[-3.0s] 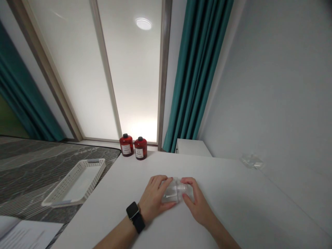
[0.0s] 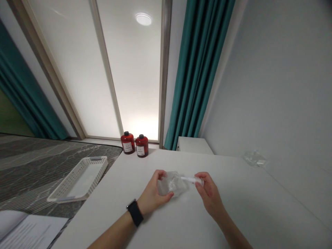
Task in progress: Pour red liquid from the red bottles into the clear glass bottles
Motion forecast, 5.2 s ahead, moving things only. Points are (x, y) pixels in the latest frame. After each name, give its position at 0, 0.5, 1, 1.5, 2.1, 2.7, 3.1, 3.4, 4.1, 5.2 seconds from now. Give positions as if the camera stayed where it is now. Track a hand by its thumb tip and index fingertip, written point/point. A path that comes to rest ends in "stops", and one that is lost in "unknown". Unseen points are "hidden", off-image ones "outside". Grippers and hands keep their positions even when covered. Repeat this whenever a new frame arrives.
small white tube insert: (192, 180) (193, 176) (200, 173) stops
red bottle with white label: (142, 147) (142, 147) (142, 147) (142, 147) (142, 147) (142, 147) (140, 146) (142, 146) (148, 171) (154, 180)
black bottle cap: (141, 136) (141, 136) (141, 136) (141, 136) (141, 136) (141, 136) (140, 137) (141, 137) (148, 159) (154, 169)
left hand: (169, 193)/(167, 176) (169, 191)/(165, 175) (172, 197)/(169, 180) (171, 197)/(170, 182) (169, 197)/(168, 174) (146, 165)/(145, 158) (143, 145)/(138, 138) (146, 145)/(139, 138) (153, 172)/(147, 157) (157, 192)/(154, 164)
right hand: (197, 181)/(196, 178) (195, 178)/(196, 178) (201, 174)/(203, 174) (200, 177)/(197, 169) (177, 193)/(177, 175) (177, 194)/(179, 177) (177, 194)/(179, 178) (178, 195)/(179, 179) (178, 196)/(178, 177) (165, 174)/(159, 171)

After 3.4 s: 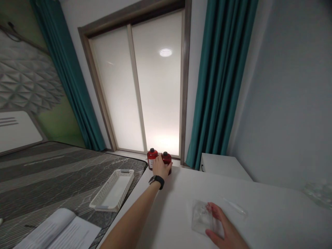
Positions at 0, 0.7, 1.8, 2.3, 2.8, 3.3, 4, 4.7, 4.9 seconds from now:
red bottle with white label: (166, 163) (174, 192) (180, 204) (179, 205) (180, 207) (179, 208) (177, 211) stops
black bottle cap: (165, 154) (174, 179) (181, 191) (180, 192) (180, 192) (179, 194) (177, 197) stops
left hand: (170, 163)/(163, 155) (179, 194)/(173, 176) (184, 220)/(180, 185) (186, 223)/(181, 186) (173, 190)/(179, 183) (182, 197)/(181, 196) (175, 197)/(181, 198) (176, 198)/(172, 198) (173, 196)/(184, 194)
right hand: (208, 229)/(208, 207) (209, 231)/(207, 205) (193, 200)/(186, 195) (179, 191)/(180, 190) (183, 211)/(188, 181) (178, 213)/(188, 188) (175, 214)/(185, 190) stops

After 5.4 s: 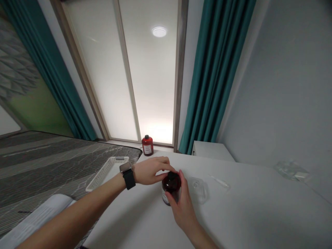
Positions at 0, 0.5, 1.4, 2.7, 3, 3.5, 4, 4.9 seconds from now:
red bottle with white label: (171, 188) (171, 188) (172, 190) (173, 191) (173, 190) (173, 191) (174, 191) (208, 186)
black bottle cap: (172, 176) (171, 175) (162, 165) (218, 181) (214, 186) (212, 184) stops
left hand: (168, 174)/(177, 173) (168, 176)/(176, 175) (162, 169)/(162, 165) (167, 193)/(164, 163) (172, 201)/(171, 179) (173, 202)/(174, 180) (173, 202)/(174, 181) (206, 204)/(200, 172)
right hand: (170, 192)/(178, 171) (169, 192)/(178, 171) (171, 195)/(180, 173) (220, 184)/(215, 178) (215, 189)/(210, 184) (215, 187)/(209, 176) (219, 190)/(213, 179) (208, 188)/(213, 166)

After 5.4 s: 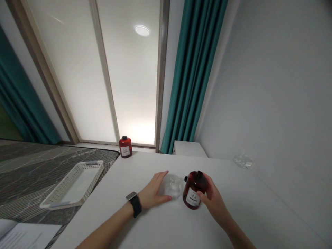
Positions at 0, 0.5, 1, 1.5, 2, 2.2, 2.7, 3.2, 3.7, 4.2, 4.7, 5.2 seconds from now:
clear glass bottle: (172, 187) (170, 189) (165, 187) (162, 186) (164, 188) (165, 188) (165, 186) (161, 183) (161, 184) (164, 191) stops
red bottle with white label: (187, 187) (192, 192) (194, 196) (187, 195) (187, 195) (186, 196) (184, 192) (183, 190) (180, 187) (182, 190) (183, 192) (183, 192)
left hand: (169, 199)/(170, 173) (166, 201)/(166, 179) (163, 197)/(162, 175) (164, 197)/(161, 176) (164, 198)/(164, 180) (165, 198)/(164, 180) (166, 198)/(165, 179) (163, 192)/(161, 175) (163, 193)/(161, 174) (165, 205)/(164, 181) stops

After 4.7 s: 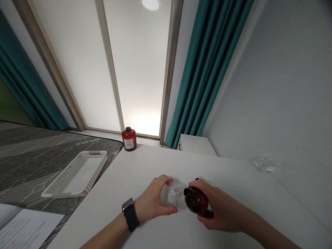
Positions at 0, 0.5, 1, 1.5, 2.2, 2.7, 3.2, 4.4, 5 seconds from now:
clear glass bottle: (174, 196) (174, 197) (175, 199) (175, 200) (176, 200) stops
left hand: (173, 212)/(174, 183) (174, 213)/(174, 185) (177, 219)/(177, 186) (177, 220)/(177, 186) (179, 220)/(177, 187) (179, 221)/(177, 187) (179, 221)/(177, 188) (179, 223)/(178, 189) (181, 226)/(179, 190)
right hand: (205, 217)/(189, 189) (204, 219)/(192, 187) (208, 221)/(192, 191) (208, 222)/(191, 194) (209, 218)/(192, 196) (209, 218)/(194, 196) (210, 219)/(194, 197) (212, 221)/(195, 198) (214, 225)/(197, 202)

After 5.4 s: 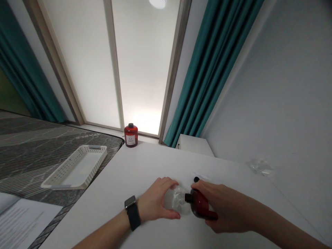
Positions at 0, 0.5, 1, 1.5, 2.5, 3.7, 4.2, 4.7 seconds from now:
red bottle with white label: (201, 204) (201, 205) (201, 205) (201, 205) (201, 201) (202, 199) stops
right hand: (212, 223)/(195, 198) (213, 225)/(195, 199) (214, 225)/(194, 197) (213, 224)/(194, 197) (208, 218)/(193, 190) (210, 212)/(195, 187) (212, 210)/(194, 186) (213, 210)/(194, 186)

